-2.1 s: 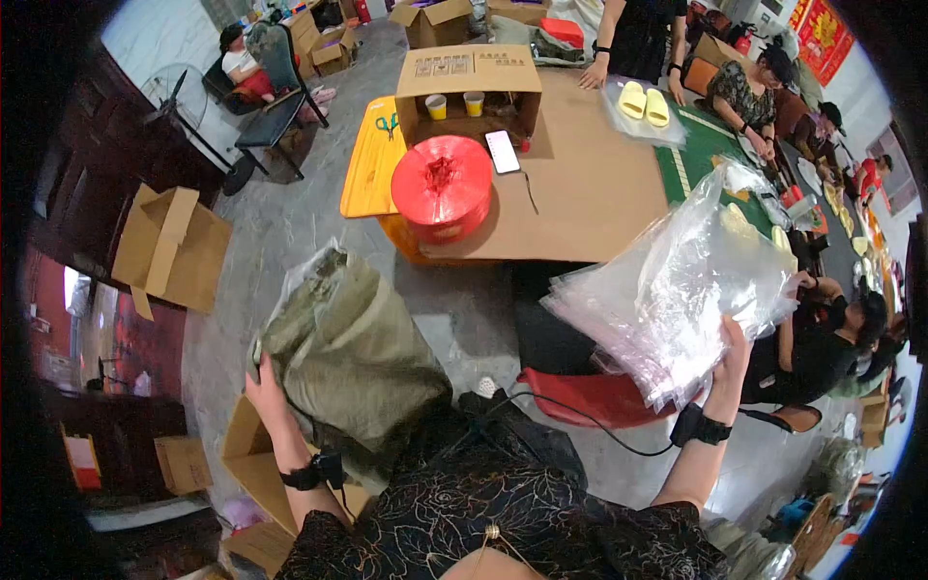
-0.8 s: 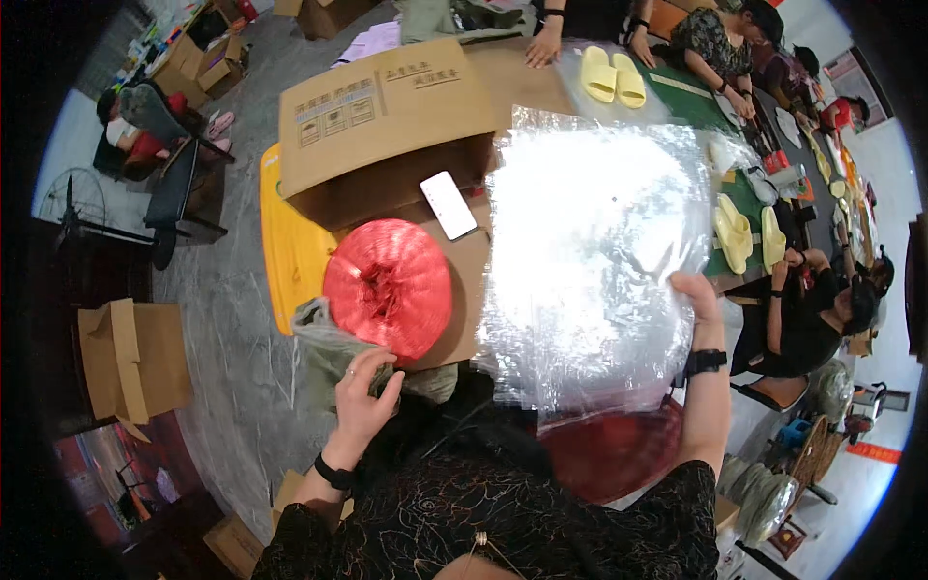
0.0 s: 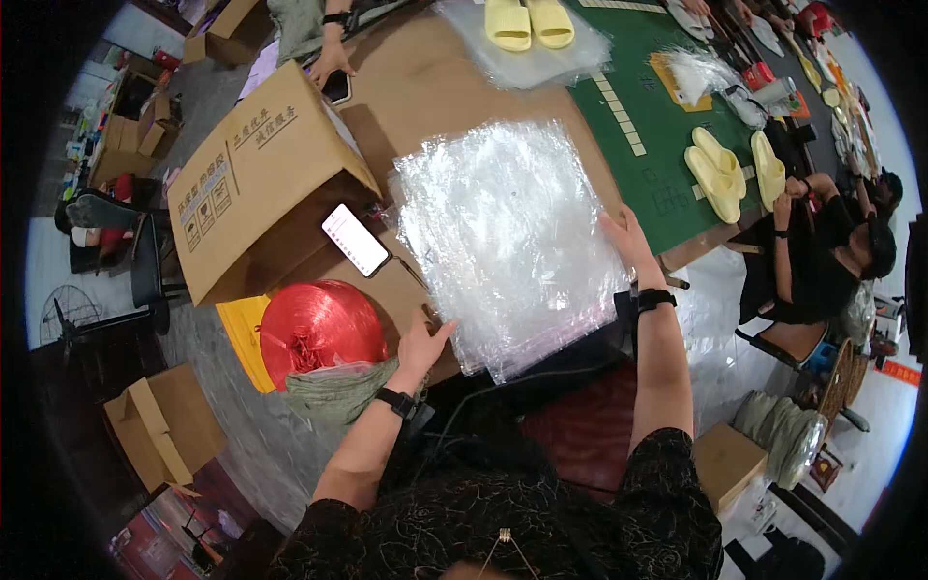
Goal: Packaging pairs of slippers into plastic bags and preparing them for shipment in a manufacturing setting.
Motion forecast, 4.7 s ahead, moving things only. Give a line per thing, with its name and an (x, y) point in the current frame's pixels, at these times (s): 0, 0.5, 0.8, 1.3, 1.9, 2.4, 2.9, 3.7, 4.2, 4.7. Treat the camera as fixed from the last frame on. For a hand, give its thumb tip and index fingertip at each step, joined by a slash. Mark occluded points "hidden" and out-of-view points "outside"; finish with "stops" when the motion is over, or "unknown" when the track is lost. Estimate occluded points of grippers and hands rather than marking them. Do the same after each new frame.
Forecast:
black chair with red backrest: (577, 413) (577, 413) (577, 413) (588, 404) (587, 405) (586, 412) (595, 449) (593, 393) stops
left hand: (454, 323)/(420, 305) (477, 327)/(454, 313) (471, 331)/(429, 302) (482, 343)/(468, 301) (467, 353)/(450, 316) (427, 419)/(405, 389) (410, 426)/(401, 404) (430, 401)/(431, 388) (449, 370)/(432, 345) (488, 349)/(446, 328)
right hand: (600, 217)/(621, 210) (567, 243)/(603, 214) (581, 245)/(616, 223) (642, 369)/(668, 358) (634, 463)/(641, 456) (630, 470)/(637, 462) (634, 514)/(640, 507) (655, 464)/(664, 460) (684, 291)/(686, 285) (722, 181)/(719, 168)

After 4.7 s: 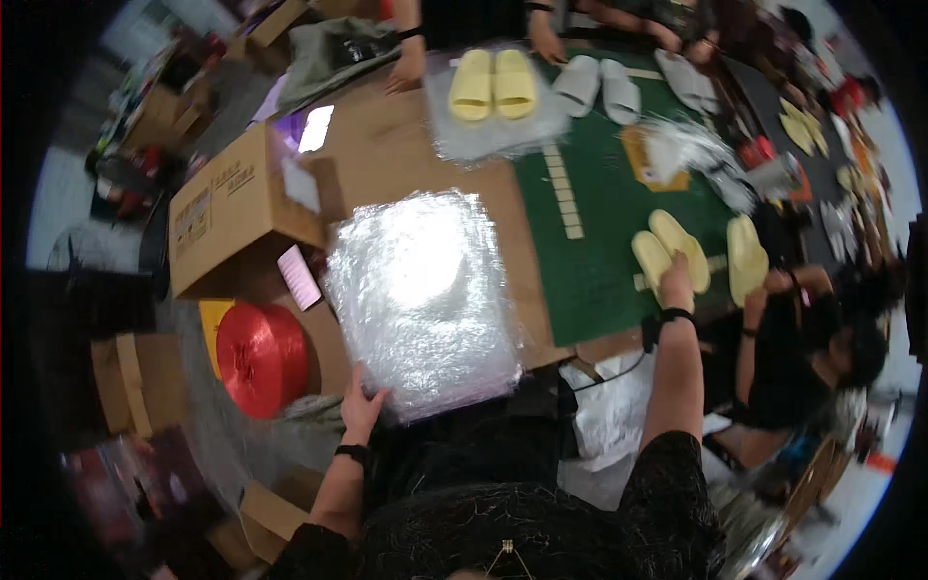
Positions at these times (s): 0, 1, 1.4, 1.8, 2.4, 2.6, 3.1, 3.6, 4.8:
green woven sack: (312, 410) (312, 410) (294, 442) (290, 476) (248, 485) (258, 476) (285, 454) (234, 443) (291, 425)
pair of yellow slippers: (670, 255) (432, 308) (428, 299) (436, 297) stops
left hand: (386, 393)/(355, 366) (383, 392)/(358, 370) (290, 490)/(279, 485) (248, 537)/(252, 528) (219, 536)/(210, 542) (279, 498)/(245, 478) (324, 508)/(320, 492) (273, 463)/(258, 444) (295, 441)/(279, 414)
right hand: (675, 268)/(676, 253) (448, 309)/(439, 304) (369, 354)/(366, 337) (292, 461)/(277, 425) (221, 427)/(222, 438) (219, 423)/(218, 435) (271, 436)/(263, 412) (205, 466)/(186, 445) (342, 449)/(346, 432)

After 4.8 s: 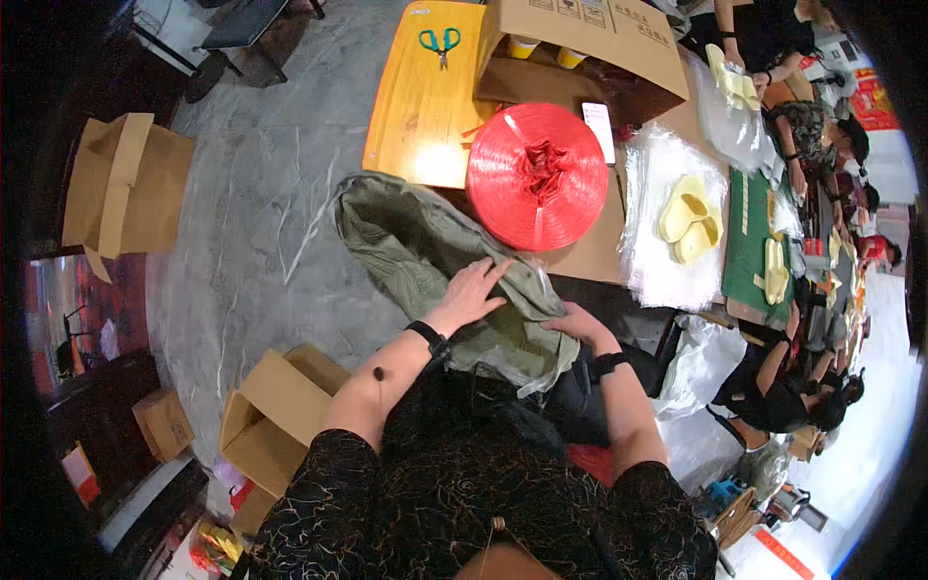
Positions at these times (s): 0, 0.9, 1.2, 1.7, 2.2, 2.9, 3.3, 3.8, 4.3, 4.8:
green woven sack: (450, 283) (464, 281) (470, 268) (461, 264) (454, 256) (481, 263) (481, 263) (481, 263) (481, 263) (516, 267)
black chair with red backrest: (583, 420) (583, 420) (583, 420) (583, 420) (583, 420) (583, 420) (583, 420) (583, 420) (583, 420) (605, 444)
roll of red plastic twine: (536, 175) (537, 161) (552, 145) (558, 151) (553, 169) (548, 180) stops
left hand: (502, 301)/(509, 258) (507, 296)/(517, 266) (518, 264)/(528, 238) (509, 239)/(511, 211) (493, 294)/(495, 283) (556, 346)/(547, 314) (566, 358)/(562, 326) (547, 366)/(539, 335) (555, 347)/(547, 315) (544, 323)/(548, 296)
right hand: (544, 326)/(542, 308) (514, 237)/(523, 173) (554, 216)/(561, 145) (534, 230)/(546, 165) (528, 252)/(545, 192) (635, 298)/(638, 278) (655, 346)/(660, 327) (659, 350)/(665, 333) (661, 331)/(665, 318) (656, 495)/(658, 512)

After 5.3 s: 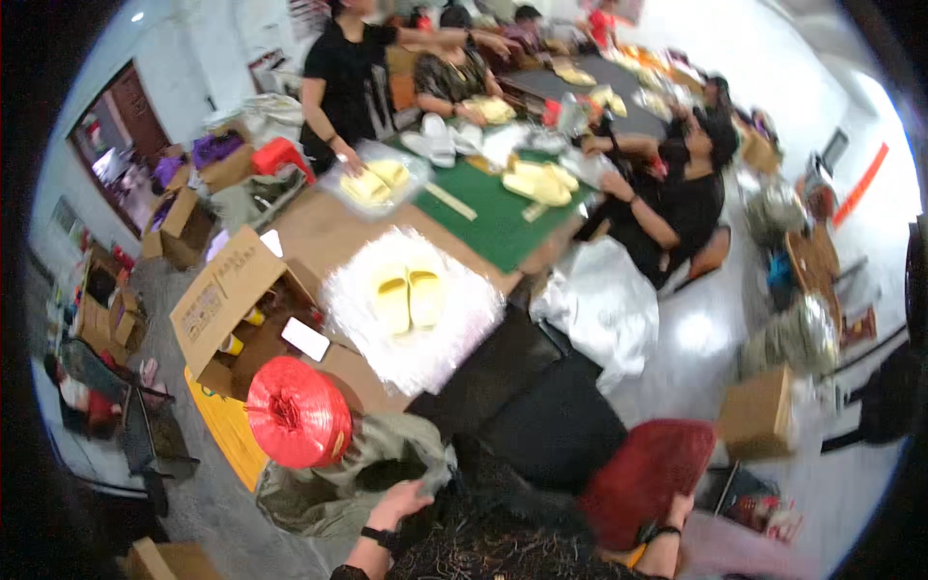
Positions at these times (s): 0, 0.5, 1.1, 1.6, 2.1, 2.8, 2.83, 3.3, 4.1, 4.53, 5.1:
green woven sack: (355, 476) (341, 489) (356, 502) (349, 498) (327, 490) (324, 462) stops
black chair with red backrest: (597, 452) (584, 440) (612, 438) (616, 445) (476, 360) (476, 360) (476, 360) hidden hidden hidden hidden
pair of yellow slippers: (409, 302) (409, 302) (409, 302) (409, 302) (409, 302) (386, 292) (385, 293) (393, 284) (489, 283) (472, 326) (509, 294)
left hand: (415, 505)/(406, 487) (440, 505)/(425, 491) (472, 532)/(455, 519) (463, 505)/(447, 488) (407, 475)/(389, 455) (401, 369)/(380, 350) (403, 364)/(381, 346) (417, 368)/(394, 350) (405, 332)/(405, 332) (401, 310)/(400, 310) (422, 329)/(411, 325)
right hand: (655, 474)/(658, 472) (663, 474)/(667, 465) (695, 443)/(696, 436) (654, 401)/(654, 395) (465, 375)/(463, 364) (378, 305)/(397, 292) (376, 305)/(396, 290) (390, 281)/(401, 276) (500, 281)/(500, 273) (477, 324)/(478, 315) (512, 292)/(519, 285)

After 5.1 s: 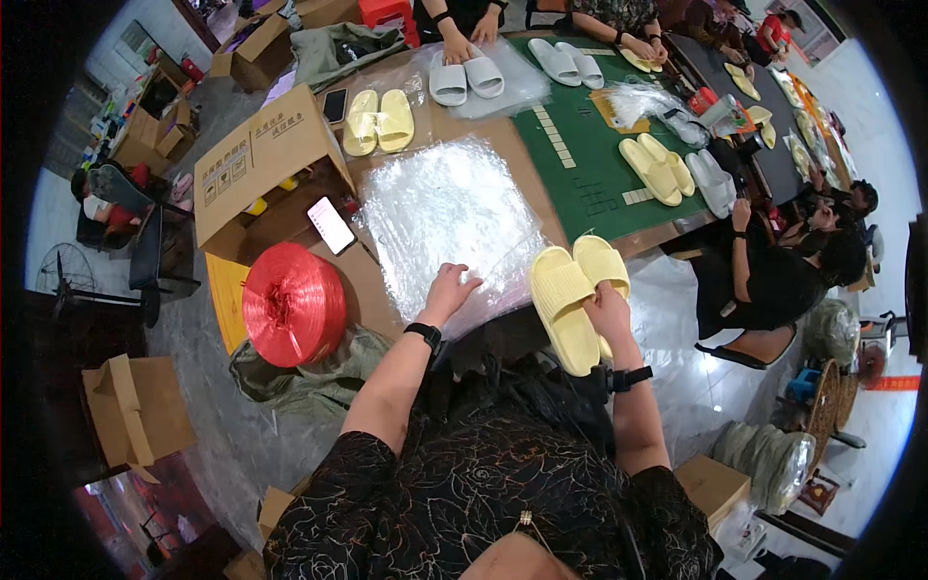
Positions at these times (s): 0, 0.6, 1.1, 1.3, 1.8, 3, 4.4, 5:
pair of yellow slippers: (580, 302) (537, 307) (489, 263) (470, 231) (449, 238) (451, 216) (451, 236) (428, 237)
single clear plastic bag: (454, 232) (457, 225) (448, 229) (451, 229) (447, 234) (446, 219) (446, 233) (429, 237)
left hand: (475, 283)/(467, 272) (471, 261)/(472, 259) (497, 281)/(501, 276) (496, 297)/(500, 293) (442, 289)/(436, 286) (409, 283)/(411, 283) (432, 309)/(434, 308) (419, 316)/(420, 319)
right hand: (585, 301)/(596, 297) (545, 309)/(550, 300) (497, 262)/(508, 254) (473, 237)/(485, 231) (475, 290)/(472, 267) (506, 235)/(510, 241) (470, 307)/(467, 296) (480, 266)/(484, 254)

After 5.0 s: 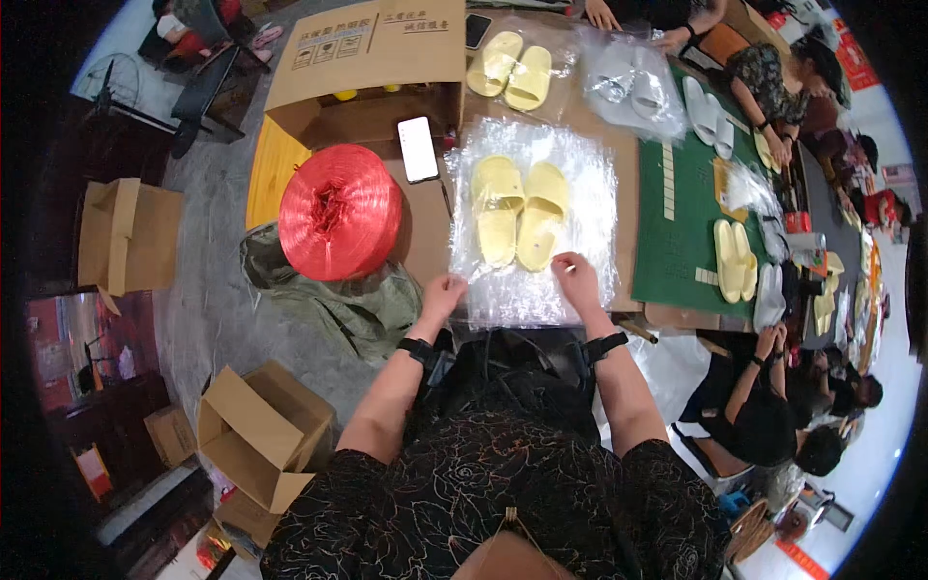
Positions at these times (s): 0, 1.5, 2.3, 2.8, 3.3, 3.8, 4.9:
pair of yellow slippers: (519, 212) (551, 160) (541, 215) stops
single clear plastic bag: (522, 215) (561, 189) (537, 224) (543, 233) (552, 235) (552, 225) (552, 224)
left hand: (471, 282)/(469, 285) (510, 198)/(512, 198) (483, 264)/(483, 269) (477, 281)/(468, 261) (476, 314)/(491, 295) (491, 276)/(486, 287) (505, 277)/(506, 283)
right hand: (556, 270)/(563, 260) (609, 215)/(597, 211) (590, 273)/(588, 278) (600, 300)/(603, 290) (594, 315)/(589, 303) (595, 291)/(597, 296) (598, 285)/(595, 287)

